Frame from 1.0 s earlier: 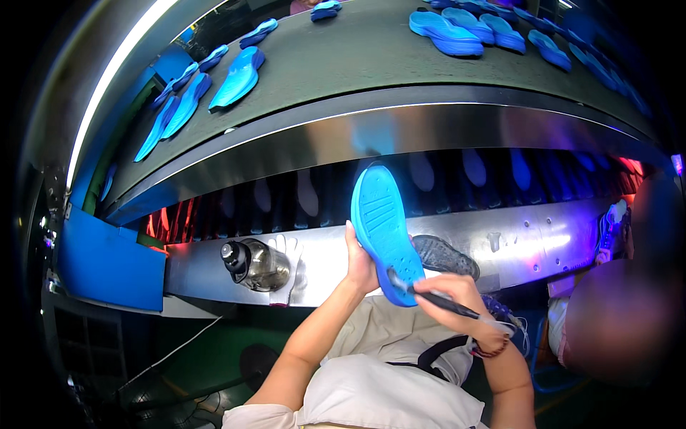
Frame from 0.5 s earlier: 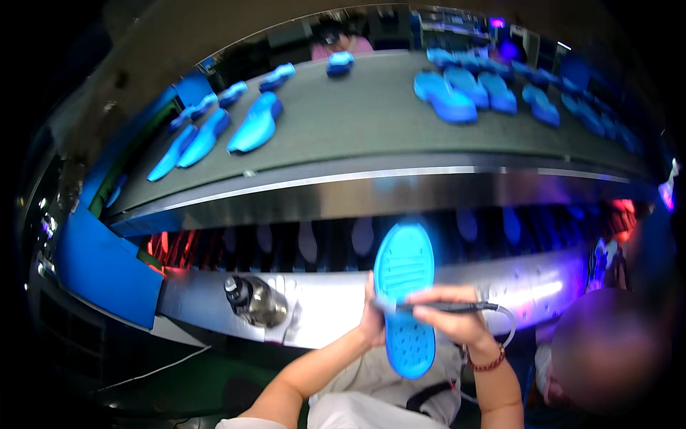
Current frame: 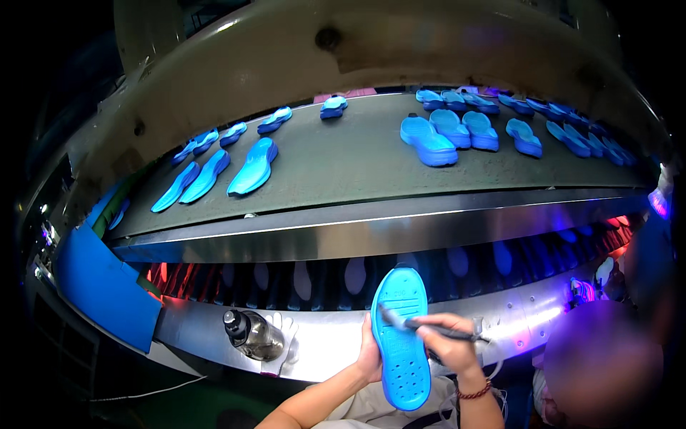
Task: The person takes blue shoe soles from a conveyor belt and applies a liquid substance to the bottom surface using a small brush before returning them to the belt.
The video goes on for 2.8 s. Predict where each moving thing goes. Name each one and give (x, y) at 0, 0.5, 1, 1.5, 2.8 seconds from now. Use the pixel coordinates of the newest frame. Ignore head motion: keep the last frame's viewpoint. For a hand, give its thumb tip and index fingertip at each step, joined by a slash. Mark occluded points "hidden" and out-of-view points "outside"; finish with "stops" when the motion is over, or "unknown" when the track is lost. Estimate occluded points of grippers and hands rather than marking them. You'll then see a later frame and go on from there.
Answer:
blue shoe sole: (401, 339) (404, 313) (366, 291) (359, 285) (403, 355)
black-handled brush with tube: (434, 327) (451, 334) (451, 362) (453, 365) (457, 391)
left hand: (362, 315)/(414, 320) (360, 295)/(414, 291) (316, 289)/(386, 270) (304, 283)/(378, 265) (377, 329)/(397, 342)
right hand: (419, 333)/(416, 323) (438, 343)/(436, 328) (434, 367)/(435, 354) (437, 369)/(437, 356) (449, 393)/(440, 386)

